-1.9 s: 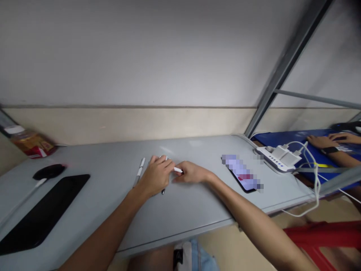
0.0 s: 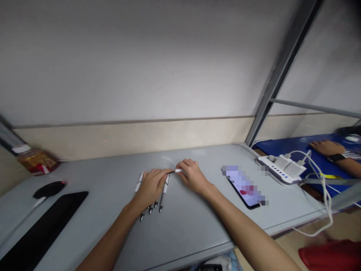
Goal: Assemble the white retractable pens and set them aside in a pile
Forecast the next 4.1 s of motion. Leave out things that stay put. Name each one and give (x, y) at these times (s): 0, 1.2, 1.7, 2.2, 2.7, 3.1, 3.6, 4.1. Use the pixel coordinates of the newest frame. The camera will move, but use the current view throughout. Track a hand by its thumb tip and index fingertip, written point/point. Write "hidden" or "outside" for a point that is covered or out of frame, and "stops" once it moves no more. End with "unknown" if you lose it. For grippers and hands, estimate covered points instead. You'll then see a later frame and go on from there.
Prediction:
white retractable pen: (175, 172) (173, 172) (171, 176) stops
left hand: (167, 176)/(173, 173) (163, 177)/(169, 174) (168, 179)/(169, 183) (168, 179)/(171, 181) stops
right hand: (179, 172)/(177, 170) (180, 172)/(177, 171) (174, 179)/(170, 175) (178, 179)/(173, 178) (175, 178)/(172, 180) (177, 180)/(175, 179) (176, 177)/(175, 177) (175, 181)/(173, 174)

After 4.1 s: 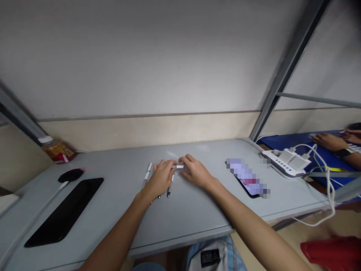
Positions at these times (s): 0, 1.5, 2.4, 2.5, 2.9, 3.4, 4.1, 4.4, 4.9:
white retractable pen: (178, 166) (178, 165) (203, 161) stops
left hand: (175, 169)/(178, 168) (166, 168)/(167, 174) (172, 172)/(173, 171) (172, 172)/(174, 171) (172, 172)/(175, 170) (167, 173)/(173, 170) (178, 173)/(176, 171) (174, 175)/(172, 173) (171, 173)/(170, 172)
right hand: (181, 171)/(179, 164) (185, 160)/(188, 168) (203, 144)/(203, 144) stops

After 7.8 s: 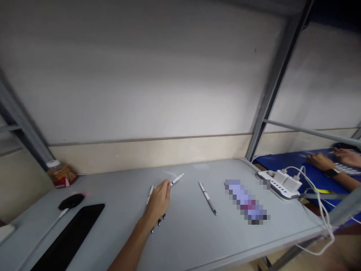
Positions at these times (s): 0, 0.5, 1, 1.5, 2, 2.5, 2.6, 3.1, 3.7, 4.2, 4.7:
white retractable pen: (173, 183) (174, 186) (186, 189) (178, 189) (186, 192) (182, 193) (183, 194) (184, 193) (183, 196) (186, 194) (178, 191)
left hand: (170, 186)/(171, 190) (172, 187)/(174, 190) (180, 194)/(184, 193) (178, 193)/(180, 194) (179, 194)/(181, 198) (180, 189)/(180, 190) (180, 191)/(181, 190) (180, 191)/(180, 194) (180, 193)/(179, 197) (182, 194)/(184, 192) (178, 186)/(181, 181)

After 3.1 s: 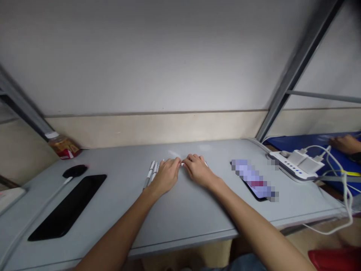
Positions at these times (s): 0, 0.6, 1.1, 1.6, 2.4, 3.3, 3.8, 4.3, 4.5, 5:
white retractable pen: (182, 164) (182, 167) (185, 165) (175, 159) (183, 160) (182, 164) stops
left hand: (180, 166)/(180, 169) (179, 167)/(179, 172) (182, 169)/(185, 167) (177, 161)/(181, 156) (177, 164)/(179, 163) (180, 167)/(180, 170) (181, 167)/(182, 167) (181, 167)/(182, 165) (180, 167)/(181, 164) (180, 167)/(180, 167)
right hand: (185, 166)/(184, 167) (187, 169)/(183, 167) (192, 165)/(186, 164) (197, 149)/(192, 149) (191, 160)/(187, 159) (186, 166)/(183, 163) stops

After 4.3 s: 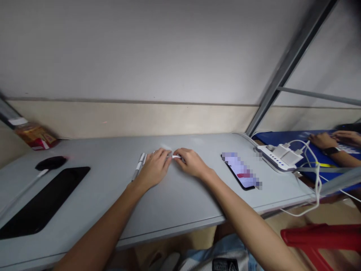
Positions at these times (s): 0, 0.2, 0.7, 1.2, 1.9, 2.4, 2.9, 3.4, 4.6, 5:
white retractable pen: (173, 157) (172, 158) (173, 156) (172, 156) (175, 160) (202, 142) (207, 146) (213, 147) (203, 168) (204, 166)
left hand: (171, 159)/(172, 157) (171, 160)/(172, 157) (171, 159)/(171, 159) (170, 161)/(170, 164) (166, 162)/(170, 165) (164, 156)/(163, 160) (159, 159)/(158, 161) (162, 160)/(160, 162) (164, 162)/(161, 161) (165, 163)/(160, 164)
right hand: (176, 159)/(174, 157) (177, 159)/(173, 157) (176, 159)/(173, 158) (175, 160)/(174, 161) (174, 169)/(179, 169) (195, 136)/(192, 137) (198, 135)/(197, 131) (198, 135)/(196, 133) (193, 156)/(192, 152) (195, 155)/(193, 153)

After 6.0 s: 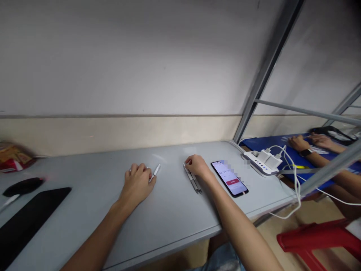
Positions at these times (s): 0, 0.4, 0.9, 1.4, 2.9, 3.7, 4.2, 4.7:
white retractable pen: (154, 175) (155, 175) (160, 168) (164, 168) (164, 168) (161, 170) (163, 171) (157, 165)
left hand: (154, 176)/(150, 180) (155, 176)/(151, 180) (161, 172)/(159, 176) (163, 173)/(165, 171) (158, 173)/(159, 173) (159, 172)/(158, 177) (161, 173)/(160, 176) (157, 168)/(160, 167)
right hand: (187, 167)/(185, 164) (185, 168)/(184, 166) (182, 160)/(182, 158) (171, 164)/(176, 172) (173, 167)/(172, 169) (168, 171)/(164, 170) (173, 171)/(166, 172) (177, 159)/(175, 158)

